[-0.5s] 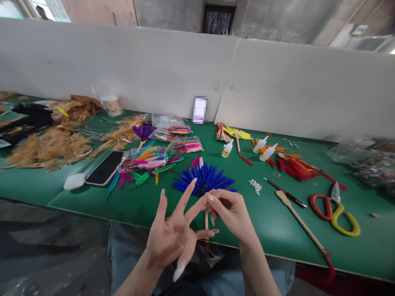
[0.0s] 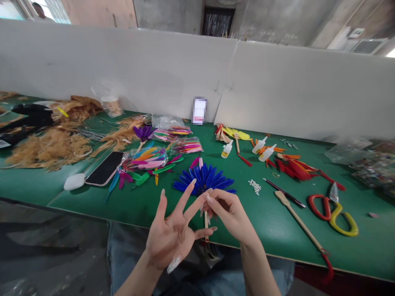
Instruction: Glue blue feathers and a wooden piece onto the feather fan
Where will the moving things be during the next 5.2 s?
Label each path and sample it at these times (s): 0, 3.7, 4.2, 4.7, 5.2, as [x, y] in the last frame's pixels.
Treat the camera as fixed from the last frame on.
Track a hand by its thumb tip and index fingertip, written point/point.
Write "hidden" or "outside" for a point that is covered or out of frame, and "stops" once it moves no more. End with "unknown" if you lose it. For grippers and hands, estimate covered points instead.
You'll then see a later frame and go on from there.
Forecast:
clear bag of multicolored feathers: [147, 158] [163, 150] [170, 150] [185, 148] [197, 155]
left hand: [166, 193]/[190, 183] [148, 149]/[147, 138] [155, 150]/[154, 138] [165, 150]/[163, 131] [156, 137]/[159, 128]

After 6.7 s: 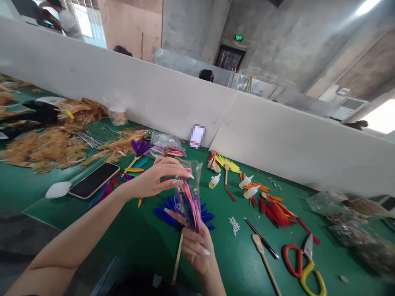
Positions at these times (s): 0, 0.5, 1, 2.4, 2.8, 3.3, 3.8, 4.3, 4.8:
clear bag of multicolored feathers: [189, 200] [192, 202] [197, 203] [194, 203] [187, 201] [188, 203] [175, 176] [175, 184] [180, 188]
blue feather: hidden hidden hidden [176, 168] [126, 191] [125, 211] [139, 199] [140, 189] [126, 229]
left hand: [181, 184]/[192, 179] [181, 176]/[187, 176] [180, 175]/[187, 179] [163, 145]/[160, 139] [154, 161]/[158, 149] [162, 181]/[173, 175] [158, 165]/[160, 169] [163, 155]/[166, 164] [166, 199]/[170, 195]
right hand: [192, 217]/[179, 218] [220, 215]/[181, 217] [203, 217]/[202, 211] [197, 224]/[197, 213] [182, 228]/[189, 206] [178, 223]/[182, 207] [182, 226]/[189, 205] [168, 206]/[174, 190] [179, 191]/[181, 204]

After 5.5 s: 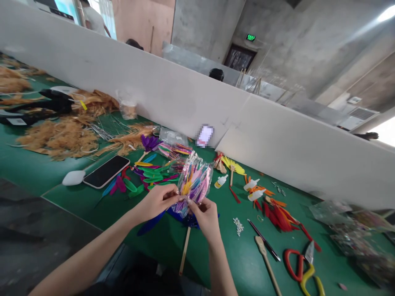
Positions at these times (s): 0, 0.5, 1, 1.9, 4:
clear bag of multicolored feathers: [194, 183] [196, 182] [196, 188] [203, 191] [212, 207]
blue feather: [151, 224] [155, 223] [159, 225] [161, 232] hidden
left hand: [183, 197]/[175, 203] [184, 194]/[184, 194] [188, 198]/[185, 198] [192, 204]/[191, 184] [203, 217]/[209, 214]
right hand: [188, 199]/[187, 205] [200, 196]/[195, 197] [199, 199]/[196, 193] [210, 194]/[190, 192] [209, 203]/[208, 187]

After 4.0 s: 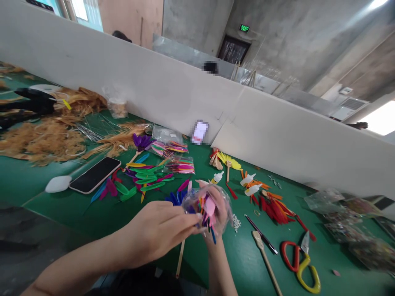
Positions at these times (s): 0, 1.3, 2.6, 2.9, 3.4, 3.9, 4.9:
clear bag of multicolored feathers: [207, 209] [178, 207] [191, 176] [162, 167] stops
blue feather: hidden [171, 204] [109, 178] [108, 193] [167, 245] [182, 225] [209, 221]
left hand: [194, 224]/[201, 219] [178, 176]/[179, 174] [101, 163]/[106, 161] [102, 171]/[100, 175] [178, 261]/[168, 255] [185, 224]/[180, 224] [211, 215]/[204, 212]
right hand: [203, 204]/[201, 188] [180, 206]/[183, 190] [188, 178]/[199, 170] [182, 171]/[188, 161] [176, 249]/[176, 264] [180, 242]/[180, 260] [217, 232]/[213, 230]

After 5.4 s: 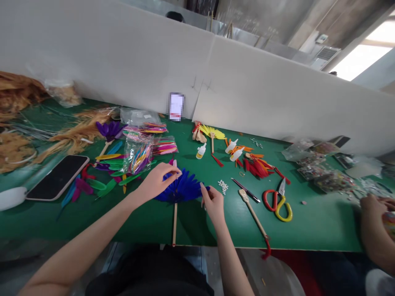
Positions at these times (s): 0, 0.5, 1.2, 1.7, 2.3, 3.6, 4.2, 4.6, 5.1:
blue feather: hidden hidden [151, 194] [151, 193] [152, 193] [146, 186] [148, 189] [156, 186] [167, 183]
small glue bottle with yellow label: [201, 151] [201, 151] [201, 151] [201, 151] [201, 151] [201, 151] [210, 164] [205, 199] [201, 200]
left hand: [180, 175]/[182, 174] [165, 207]/[171, 190] [174, 222]/[180, 200] [179, 222]/[184, 199] [172, 213]/[175, 193] [154, 189]/[158, 177] [156, 192]/[160, 179] unknown
right hand: [202, 185]/[205, 199] [202, 185]/[205, 199] [199, 186]/[202, 198] [204, 183]/[204, 195] [203, 183]/[205, 191] [199, 156]/[208, 148] [204, 167]/[205, 162] [201, 201]/[201, 193] [193, 200]/[195, 198]

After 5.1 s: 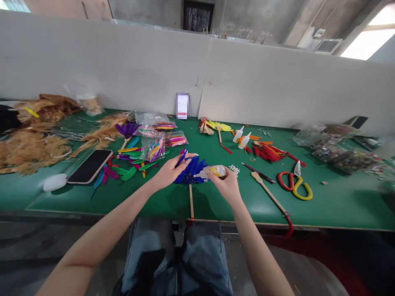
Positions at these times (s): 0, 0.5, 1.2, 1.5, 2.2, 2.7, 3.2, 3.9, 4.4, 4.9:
blue feather: [181, 159] [193, 161] [188, 160] [194, 162] [194, 159] [193, 158] [194, 156] [193, 159] [194, 158] [193, 156]
small glue bottle with yellow label: [213, 172] [204, 166] [203, 165] [201, 166] [201, 166] [201, 165] [202, 163] [202, 165] [204, 164] [207, 161]
left hand: [190, 162]/[195, 156] [204, 176]/[204, 164] [199, 174]/[199, 161] [203, 175]/[198, 171] [206, 175]/[199, 176] [207, 172]/[201, 174] [207, 169]/[206, 168] [208, 169]/[206, 170] [209, 170]/[205, 171] [205, 167]/[203, 163]
right hand: [206, 170]/[207, 172] [195, 166]/[200, 169] [196, 167]/[200, 169] [195, 170]/[196, 168] [200, 172]/[195, 165] [199, 169]/[195, 165] [202, 168]/[197, 164] [203, 171]/[199, 167] [204, 170]/[200, 168] [203, 166]/[201, 162]

